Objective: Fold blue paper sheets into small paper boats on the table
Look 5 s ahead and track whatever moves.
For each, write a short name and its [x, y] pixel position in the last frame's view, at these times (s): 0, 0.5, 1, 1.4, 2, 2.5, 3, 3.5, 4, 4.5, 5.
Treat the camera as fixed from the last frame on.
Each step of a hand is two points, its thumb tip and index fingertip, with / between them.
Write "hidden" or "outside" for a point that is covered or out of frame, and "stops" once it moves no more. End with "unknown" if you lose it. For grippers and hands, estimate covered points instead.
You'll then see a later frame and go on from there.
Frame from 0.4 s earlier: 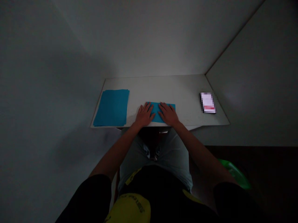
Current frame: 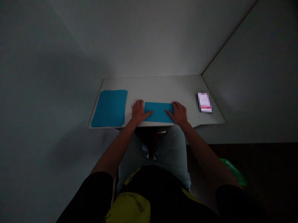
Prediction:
blue paper sheet: [159, 112] [159, 113] [160, 114] [161, 114] [159, 115] [158, 116] [158, 117] [158, 118] [157, 121] [157, 113] [156, 119]
left hand: [152, 111]/[145, 101] [153, 114]/[146, 105] [154, 116]/[156, 110] [154, 117]/[158, 110] [156, 119]/[159, 111] [155, 125]/[156, 118] [154, 116]/[155, 114] [152, 122]/[157, 118] [146, 127]/[151, 123] [146, 111]/[143, 105] [147, 120]/[149, 116]
right hand: [166, 109]/[171, 102] [166, 109]/[171, 103] [165, 109]/[172, 102] [165, 109]/[170, 104] [162, 121]/[161, 112] [161, 124]/[160, 114] [164, 117]/[162, 113] [164, 121]/[160, 116] [170, 127]/[165, 122] [166, 110]/[168, 102] [168, 121]/[163, 116]

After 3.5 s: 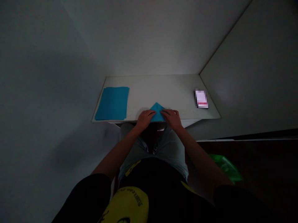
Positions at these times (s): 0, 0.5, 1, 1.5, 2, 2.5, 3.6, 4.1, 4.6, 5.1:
blue paper sheet: [157, 113] [157, 117] [156, 109] [156, 114] [158, 118] [157, 117] [157, 117] [157, 105] [157, 106] [156, 107]
left hand: [152, 117]/[157, 114] [146, 122]/[151, 118] [147, 107]/[144, 102] [147, 116]/[150, 111] [147, 119]/[149, 117] [147, 118]/[146, 111] [146, 116]/[146, 115] [150, 109]/[147, 107] [148, 108]/[145, 109] [148, 109]/[146, 110]
right hand: [163, 116]/[160, 112] [169, 122]/[164, 117] [166, 106]/[167, 99] [167, 116]/[162, 111] [168, 118]/[165, 116] [167, 117]/[166, 110] [168, 118]/[168, 117] [167, 107]/[167, 105] [166, 108]/[167, 106] [164, 105]/[165, 104]

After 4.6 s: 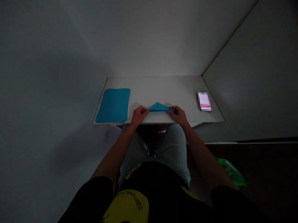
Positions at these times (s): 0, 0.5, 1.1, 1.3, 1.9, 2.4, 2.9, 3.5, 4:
blue paper sheet: [158, 108] [158, 109] [156, 111] [158, 112] [158, 114] [158, 115] [160, 111] [158, 108] [159, 109]
left hand: [149, 110]/[146, 111] [149, 112]/[148, 112] [151, 114]/[151, 108] [152, 114]/[153, 113] [154, 116]/[158, 112] [153, 114]/[156, 111] [155, 112]/[155, 110] [158, 115]/[158, 108] [158, 115]/[158, 107]
right hand: [168, 111]/[169, 108] [165, 108]/[167, 106] [160, 116]/[157, 112] [164, 113]/[163, 112] [161, 118]/[159, 111] [165, 115]/[162, 112] [166, 109]/[166, 109] [155, 109]/[156, 104] [156, 110]/[157, 105]

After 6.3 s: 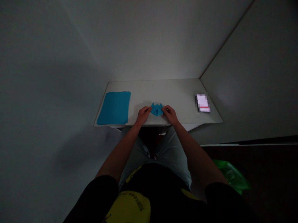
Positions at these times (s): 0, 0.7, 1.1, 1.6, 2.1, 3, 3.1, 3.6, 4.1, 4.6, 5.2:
blue paper sheet: [157, 110] [155, 110] [154, 109] [154, 113] [194, 86] stops
blue paper sheet: [115, 108] [115, 108] [115, 108] [115, 108] [115, 108] [115, 108] [115, 108] [115, 108] [116, 109] [145, 108] [159, 113]
left hand: [152, 107]/[152, 109] [153, 109]/[150, 110] [141, 102]/[144, 108] [143, 104]/[146, 109] [149, 106]/[150, 110] [146, 113]/[145, 112] [138, 117]/[136, 113] [122, 125]/[123, 121] [116, 115]/[118, 114] [148, 122]/[153, 120] [148, 133]/[147, 116]
right hand: [162, 108]/[163, 110] [161, 110]/[165, 107] [166, 105]/[165, 111] [164, 120]/[163, 120] [195, 95]/[194, 95] [172, 108]/[172, 103] [167, 111]/[167, 106] [163, 113]/[163, 109] [163, 113]/[163, 110] [160, 120]/[159, 108] [170, 122]/[166, 119]

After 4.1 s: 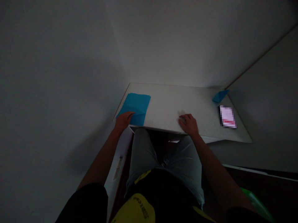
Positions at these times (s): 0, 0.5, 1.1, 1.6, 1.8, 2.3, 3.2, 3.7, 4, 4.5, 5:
blue paper sheet: [135, 109] [163, 112] [176, 120] [175, 115] [174, 116] [173, 114] [174, 127] [173, 118] [172, 121] [173, 123] [172, 123]
left hand: [134, 115]/[136, 114] [164, 127]/[170, 125] [162, 138]/[163, 120] [161, 122]/[159, 119] [165, 121]/[164, 112] [172, 119]/[169, 109] [161, 129]/[165, 126] [163, 113]/[162, 113] [169, 123]/[171, 116] [170, 128]/[170, 124] [169, 120]/[168, 120]
right hand: [179, 120]/[180, 117] [176, 127]/[177, 115] [187, 131]/[182, 126] [183, 121]/[186, 115] [182, 121]/[187, 110] [177, 118]/[176, 111] [186, 135]/[183, 128] [184, 117]/[183, 114] [179, 123]/[175, 118] [175, 132]/[175, 122] [179, 124]/[175, 120]

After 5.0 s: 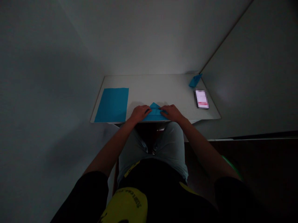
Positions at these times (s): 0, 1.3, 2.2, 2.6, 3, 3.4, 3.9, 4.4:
blue paper sheet: [155, 113] [154, 114] [155, 111] [155, 116] [155, 118] [156, 117] [156, 119] [157, 120]
left hand: [151, 110]/[151, 111] [147, 122]/[150, 114] [144, 109]/[143, 102] [145, 122]/[147, 114] [144, 118]/[146, 117] [145, 116]/[143, 109] [145, 116]/[144, 114] [145, 122]/[146, 118]
right hand: [161, 112]/[158, 110] [161, 122]/[157, 114] [164, 108]/[162, 100] [165, 121]/[161, 113] [166, 118]/[163, 117] [164, 114]/[163, 107] [164, 116]/[165, 110] [166, 120]/[164, 116]

